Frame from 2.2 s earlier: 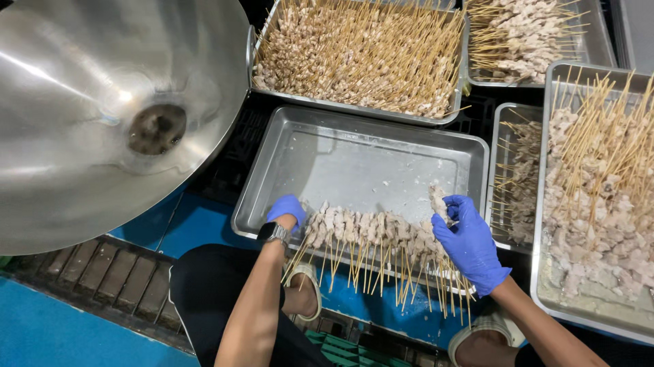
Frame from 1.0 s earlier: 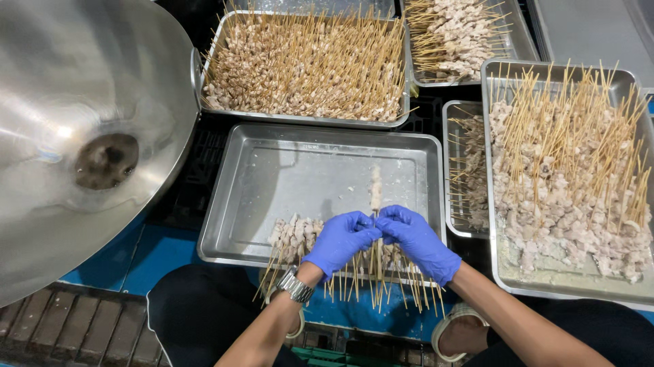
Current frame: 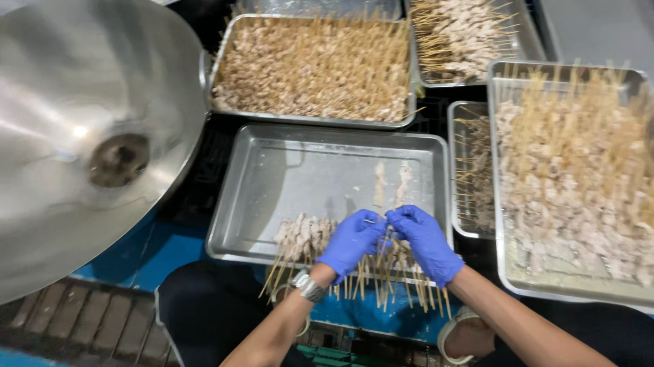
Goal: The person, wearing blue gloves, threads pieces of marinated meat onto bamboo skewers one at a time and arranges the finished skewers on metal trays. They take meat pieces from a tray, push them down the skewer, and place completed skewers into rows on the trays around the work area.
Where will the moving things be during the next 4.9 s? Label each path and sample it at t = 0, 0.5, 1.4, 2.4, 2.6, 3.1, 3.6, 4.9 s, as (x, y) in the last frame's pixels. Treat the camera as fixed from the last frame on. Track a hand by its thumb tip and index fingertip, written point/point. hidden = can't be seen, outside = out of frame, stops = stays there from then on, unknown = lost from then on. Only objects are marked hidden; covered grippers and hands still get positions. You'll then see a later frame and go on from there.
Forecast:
small bunch of meat skewers: (391, 190) (268, 205) (274, 228) (269, 232) (269, 232) (276, 223) hidden hidden
left hand: (381, 225)/(383, 223) (266, 227)/(265, 228) (290, 249)/(285, 248) (274, 308)/(257, 279) (276, 293)/(267, 276) (284, 223)/(261, 218) (304, 219)/(282, 207) (360, 228)/(350, 191)
right hand: (394, 217)/(388, 218) (399, 217)/(387, 219) (403, 213)/(391, 214) (397, 215)/(386, 218) (396, 214)/(385, 217) (402, 214)/(404, 208) (394, 253)/(400, 236) (530, 231)/(540, 236)

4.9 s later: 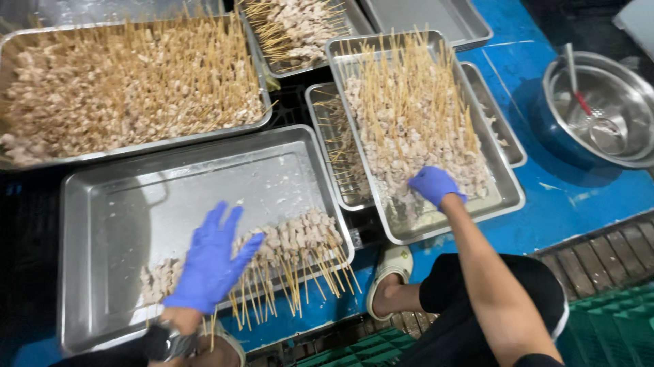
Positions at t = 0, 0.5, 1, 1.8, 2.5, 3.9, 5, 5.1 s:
bunch of meat skewers: hidden (471, 167) (462, 165) (475, 157) (294, 226) (272, 194) (278, 203) (279, 197)
left hand: (258, 242)/(236, 207) (225, 249)/(204, 217) (219, 251)/(198, 221) (223, 245)/(200, 214) (281, 225)/(274, 189) (261, 189)/(262, 183) (263, 182)/(261, 181) (259, 183)/(255, 182)
right hand: (408, 183)/(417, 184) (466, 139)/(476, 128) (449, 139)/(464, 134) (502, 132)/(502, 133) (299, 214)/(292, 208) (280, 183)/(276, 181) (289, 180)/(289, 179) (293, 172)/(293, 172)

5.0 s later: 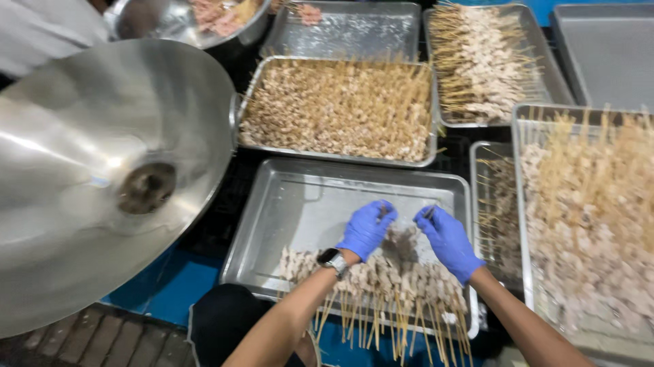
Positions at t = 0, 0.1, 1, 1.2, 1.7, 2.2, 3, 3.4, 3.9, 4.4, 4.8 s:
bunch of meat skewers: (401, 239) (404, 233) (406, 231) (404, 233) (408, 230) (404, 234) (403, 226) (403, 234) (417, 230) (402, 236) (401, 234)
left hand: (395, 214)/(392, 212) (391, 214)/(387, 211) (399, 220)/(398, 211) (403, 222)/(401, 215) (397, 216)/(401, 203) (399, 217)/(400, 211) (389, 212)/(388, 208) (403, 225)/(399, 218) (378, 210)/(382, 203) (398, 230)/(402, 198) (400, 240)/(401, 217)
right hand: (421, 221)/(419, 220) (427, 215)/(426, 215) (415, 218)/(413, 213) (409, 224)/(407, 214) (423, 216)/(425, 213) (417, 218)/(416, 212) (430, 208)/(433, 207) (408, 222)/(404, 218) (422, 213)/(425, 210) (402, 226)/(403, 214) (403, 220)/(408, 216)

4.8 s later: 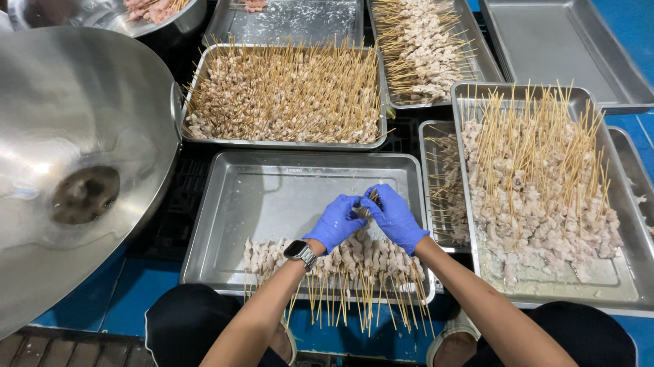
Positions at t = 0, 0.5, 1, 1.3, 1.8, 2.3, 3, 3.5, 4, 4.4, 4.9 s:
bunch of meat skewers: (363, 216) (360, 221) (361, 215) (361, 216) (358, 218) (255, 204) (221, 266) (221, 264) (224, 261) (225, 259) hidden
left hand: (363, 222)/(362, 199) (354, 210)/(358, 205) (349, 205)/(355, 200) (356, 209)/(360, 201) (361, 213)/(357, 206) (257, 210)/(256, 202) (235, 291)/(228, 292) (220, 282)/(211, 300) (238, 287)/(234, 295) (232, 278)/(211, 286) (247, 245)/(252, 235)
right hand: (364, 202)/(368, 198) (360, 209)/(364, 203) (364, 199)/(366, 187) (360, 203)/(361, 195) (354, 215)/(351, 204) (354, 209)/(357, 180) (355, 218)/(355, 196) (356, 220)/(356, 198) (359, 220)/(359, 199) (358, 222)/(358, 201) (363, 225)/(363, 204)

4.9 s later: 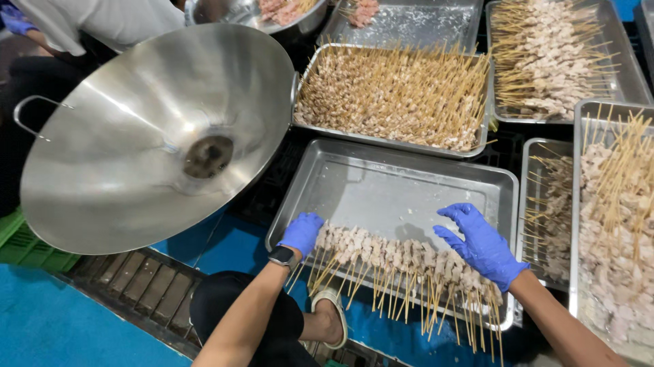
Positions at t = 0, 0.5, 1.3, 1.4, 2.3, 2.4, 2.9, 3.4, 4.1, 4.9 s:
bunch of meat skewers: hidden hidden outside outside (617, 287) (618, 275) (607, 257) (604, 280) (629, 281) (427, 223)
left hand: (318, 230)/(324, 221) (310, 246)/(304, 222) (316, 221)/(298, 205) (321, 221)/(305, 200) (330, 218)/(315, 202) (330, 219)/(316, 202) (330, 217)/(316, 201) (327, 217)/(315, 201) (342, 217)/(332, 200) (424, 223)/(425, 213)
right hand: (438, 233)/(442, 213) (439, 229)/(443, 211) outside outside (611, 260)/(615, 270) (616, 241)/(616, 249) (601, 225)/(619, 223) (610, 258)/(614, 260) (652, 257)/(653, 252) (429, 221)/(429, 211)

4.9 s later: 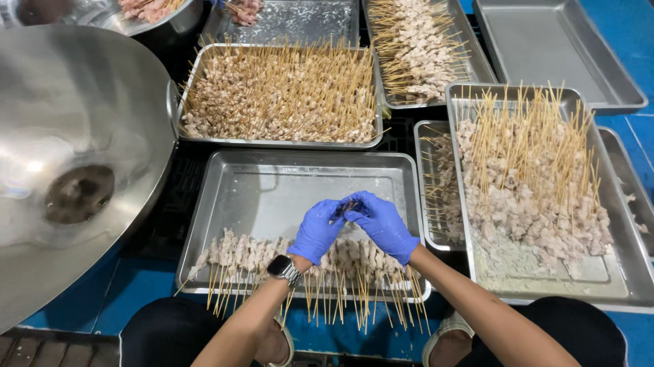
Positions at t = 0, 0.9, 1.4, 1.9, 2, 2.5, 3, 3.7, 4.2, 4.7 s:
bunch of meat skewers: (347, 216) (356, 216) (353, 217) (354, 220) (357, 219) (356, 222) (356, 222) (360, 224) (345, 204) (257, 189)
left hand: (345, 217)/(345, 206) (350, 206)/(348, 203) (338, 199)/(335, 200) (349, 207)/(349, 204) (353, 211)/(353, 205) (350, 210)/(351, 205) (349, 213)/(353, 206) (357, 214)/(358, 204) (351, 208)/(364, 211) (264, 222)/(263, 227)
right hand: (348, 215)/(347, 205) (371, 202)/(370, 197) (380, 195)/(374, 190) (363, 209)/(361, 191) (356, 211)/(356, 203) (362, 208)/(360, 204) (361, 210)/(360, 206) (359, 221)/(355, 210) (364, 232)/(345, 221) (342, 257)/(333, 234)

